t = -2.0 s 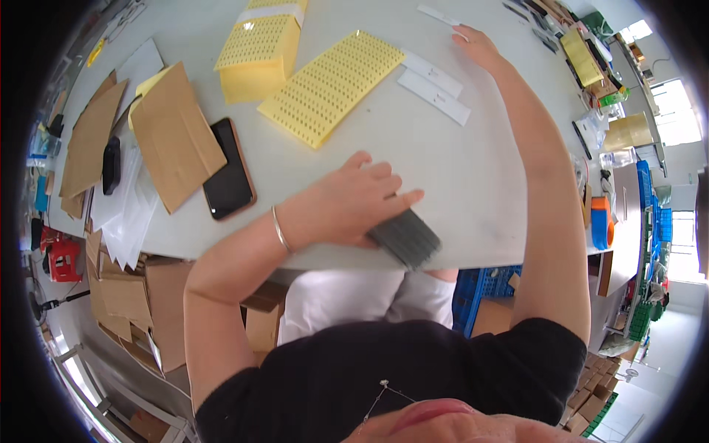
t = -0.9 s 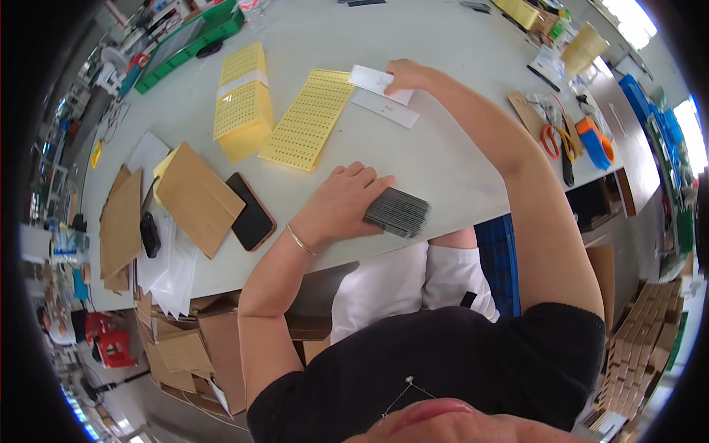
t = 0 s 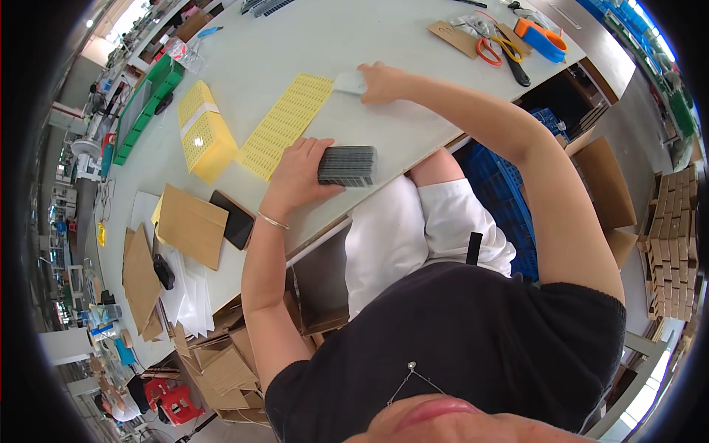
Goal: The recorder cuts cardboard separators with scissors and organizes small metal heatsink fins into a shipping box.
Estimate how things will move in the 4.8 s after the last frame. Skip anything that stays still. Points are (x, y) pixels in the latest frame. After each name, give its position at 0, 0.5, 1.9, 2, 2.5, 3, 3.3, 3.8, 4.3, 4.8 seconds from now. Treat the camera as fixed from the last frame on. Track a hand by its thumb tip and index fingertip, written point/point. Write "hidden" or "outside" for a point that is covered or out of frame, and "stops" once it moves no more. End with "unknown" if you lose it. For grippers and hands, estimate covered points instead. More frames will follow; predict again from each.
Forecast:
stack of dark gray thin plates: (347, 166) (349, 168) (389, 133) (395, 144) (413, 152) (416, 153) (420, 153) (419, 153) (421, 155) (410, 149)
white-backed thin plate: (350, 82) (336, 134) hidden hidden hidden hidden hidden hidden hidden hidden
left hand: (337, 187)/(332, 142) (337, 187)/(329, 140) (372, 159)/(368, 106) (377, 165)/(381, 112) (388, 174)/(405, 119) (391, 158)/(393, 154) (396, 154)/(396, 151) (400, 148)/(390, 149) (403, 144)/(401, 141) (378, 160)/(384, 109)
right hand: (361, 104)/(362, 75) (334, 144)/(343, 139) (405, 160)/(418, 113) (409, 170)/(427, 127) (416, 179)/(438, 138) (416, 179)/(437, 138) (417, 178)/(440, 138) (417, 177)/(439, 138) (416, 178)/(440, 139) (411, 177)/(438, 135)

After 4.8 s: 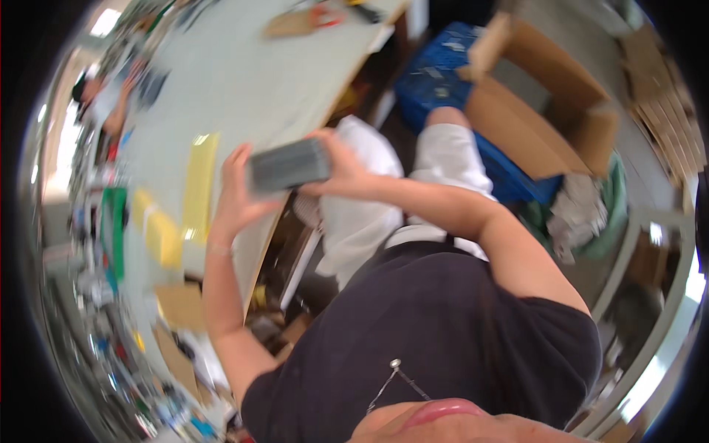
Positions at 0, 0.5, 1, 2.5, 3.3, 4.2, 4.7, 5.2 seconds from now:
stack of dark gray thin plates: (289, 166) (497, 77) (561, 122) (530, 130) (522, 141) (512, 152) stops
left hand: (271, 191)/(246, 148) (331, 139)/(316, 88) (322, 112)/(323, 80) (312, 119)/(309, 86) stops
right hand: (303, 190)/(306, 137) (479, 116)/(498, 66) (556, 147)/(557, 121) (517, 158)/(528, 137) (532, 136)/(514, 149) (510, 154)/(501, 154) (513, 167)/(509, 169) (505, 159)/(505, 166)

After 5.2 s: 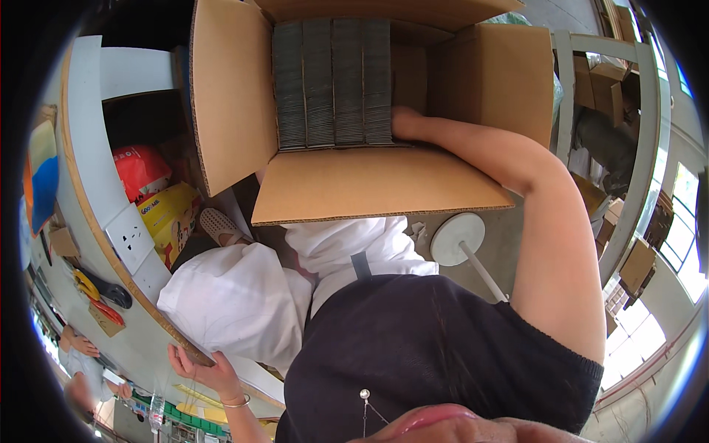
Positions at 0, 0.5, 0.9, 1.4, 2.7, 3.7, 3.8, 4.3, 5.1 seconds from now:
brown cardboard separator: hidden hidden hidden (416, 141) (419, 144) (418, 136) (420, 136) (436, 116) (421, 142)
right hand: (377, 127)/(382, 125) (389, 111)/(390, 109) (406, 82)/(401, 75) (436, 149)/(421, 145) (390, 143)/(399, 141) (414, 128)/(419, 121) (419, 129)/(417, 122) (420, 83)/(415, 81) (421, 137)/(411, 137)

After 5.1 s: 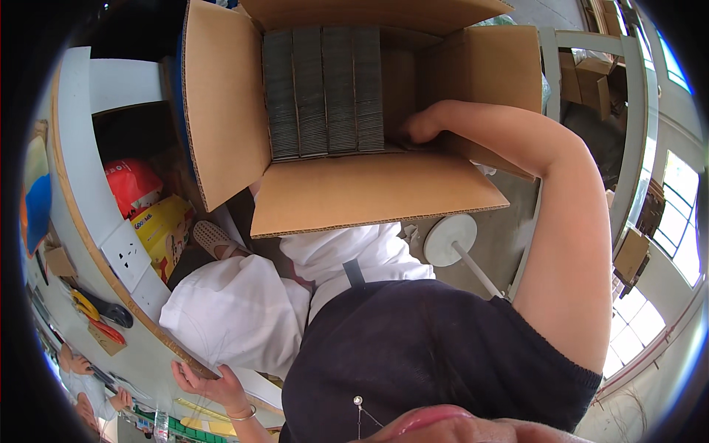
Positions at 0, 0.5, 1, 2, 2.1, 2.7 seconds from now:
left hand: (210, 366)/(181, 362) (211, 363)/(181, 362) (210, 362)/(180, 360) (288, 342)/(281, 347) (289, 343)/(282, 347) (347, 393)/(351, 393)
right hand: (412, 141)/(402, 141) (404, 147)/(408, 147) (407, 121)/(414, 126) (317, 146)/(338, 154) (294, 163)/(318, 166) (185, 284)/(177, 271)

